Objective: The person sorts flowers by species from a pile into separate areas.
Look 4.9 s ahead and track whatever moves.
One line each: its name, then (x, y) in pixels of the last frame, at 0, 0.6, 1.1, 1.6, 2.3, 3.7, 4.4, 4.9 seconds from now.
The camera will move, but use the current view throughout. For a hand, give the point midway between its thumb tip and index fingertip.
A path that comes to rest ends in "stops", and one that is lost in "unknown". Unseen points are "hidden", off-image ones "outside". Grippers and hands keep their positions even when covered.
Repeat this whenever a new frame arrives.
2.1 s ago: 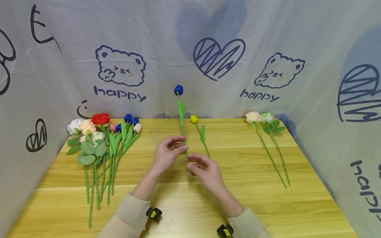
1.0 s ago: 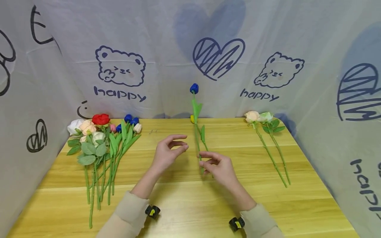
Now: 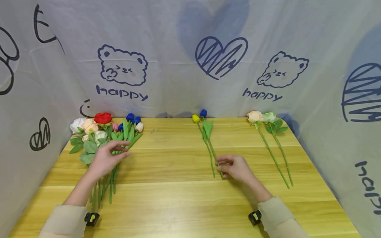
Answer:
blue tulip: (125, 140) (125, 140) (124, 143) (125, 142) (126, 142) (124, 128) (158, 122) (174, 120)
left hand: (133, 146) (124, 156) (128, 160) (126, 160) (127, 159) (129, 146) (163, 142) (181, 141)
right hand: (214, 162) (213, 163) (212, 163) (212, 164) (212, 164) (212, 153) (191, 155) (184, 157)

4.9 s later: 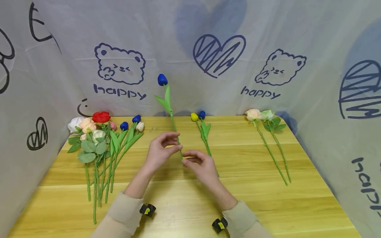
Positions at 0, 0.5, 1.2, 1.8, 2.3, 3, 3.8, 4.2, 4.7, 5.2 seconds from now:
blue tulip: (173, 119) (178, 120) (181, 121) (205, 132) (216, 137) (214, 142) (218, 143) stops
blue tulip: (117, 152) (117, 152) (117, 152) (117, 152) (117, 152) (117, 152) (108, 148) (109, 147) (108, 147) (102, 146)
left hand: (180, 139) (184, 140) (178, 140) (143, 140) (128, 150) (121, 160) (122, 161) (119, 158) (118, 156) (119, 150)
right hand: (183, 155) (184, 156) (192, 155) (211, 158) (220, 161) (217, 168) (216, 166) (215, 166) (215, 164) (215, 154)

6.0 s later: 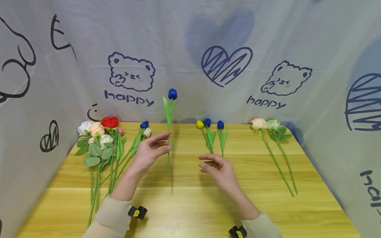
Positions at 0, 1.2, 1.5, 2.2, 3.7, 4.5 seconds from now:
blue tulip: (169, 134) (197, 137) (199, 134) (218, 141) (216, 148) (215, 148)
left hand: (170, 140) (197, 144) (196, 144) (163, 144) (130, 161) (131, 163)
right hand: (199, 159) (195, 164) (198, 163) (216, 162) (217, 166) (216, 166)

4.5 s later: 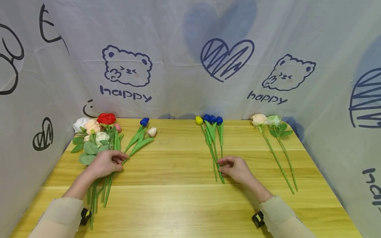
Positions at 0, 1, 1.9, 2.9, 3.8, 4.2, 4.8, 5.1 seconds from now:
white tulip: (129, 157) (131, 157) (153, 139) (187, 138) (192, 137) (203, 132) (215, 143) (217, 143)
left hand: (128, 161) (129, 160) (153, 141) (187, 140) (190, 137) (177, 135) (140, 137) (122, 141)
right hand: (216, 164) (216, 164) (203, 154) (189, 161) (193, 158) (202, 155) (215, 157) (217, 158)

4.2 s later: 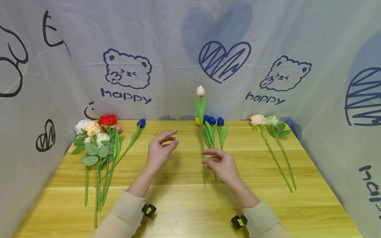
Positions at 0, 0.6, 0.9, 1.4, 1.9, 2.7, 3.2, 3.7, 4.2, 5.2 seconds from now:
white tulip: (202, 132) (214, 143) stops
red rose: (110, 153) (110, 153) (110, 153) (110, 153) (110, 153) (110, 150) (105, 147) (109, 138) (126, 127) (181, 130)
left hand: (177, 135) (141, 138) (122, 142) (108, 155) (112, 161) (116, 162) (112, 158) (117, 149) (136, 141) (184, 142)
right hand: (202, 154) (214, 156) (216, 158) (216, 161) (216, 161) (216, 161) (216, 161) (217, 158) (215, 149) (190, 164)

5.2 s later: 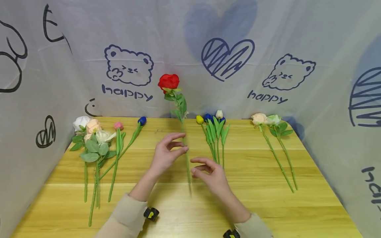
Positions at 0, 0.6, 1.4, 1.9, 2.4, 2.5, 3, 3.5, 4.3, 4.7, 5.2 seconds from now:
red rose: (183, 128) (190, 131) (203, 125) (229, 122) (260, 126) (263, 128) (281, 138) (281, 142) stops
left hand: (185, 141) (192, 145) (187, 143) (161, 141) (133, 146) (131, 148) (125, 156) (123, 158) stops
right hand: (191, 163) (191, 166) (203, 163) (224, 159) (254, 159) (259, 160) (280, 163) (282, 166) (281, 168) stops

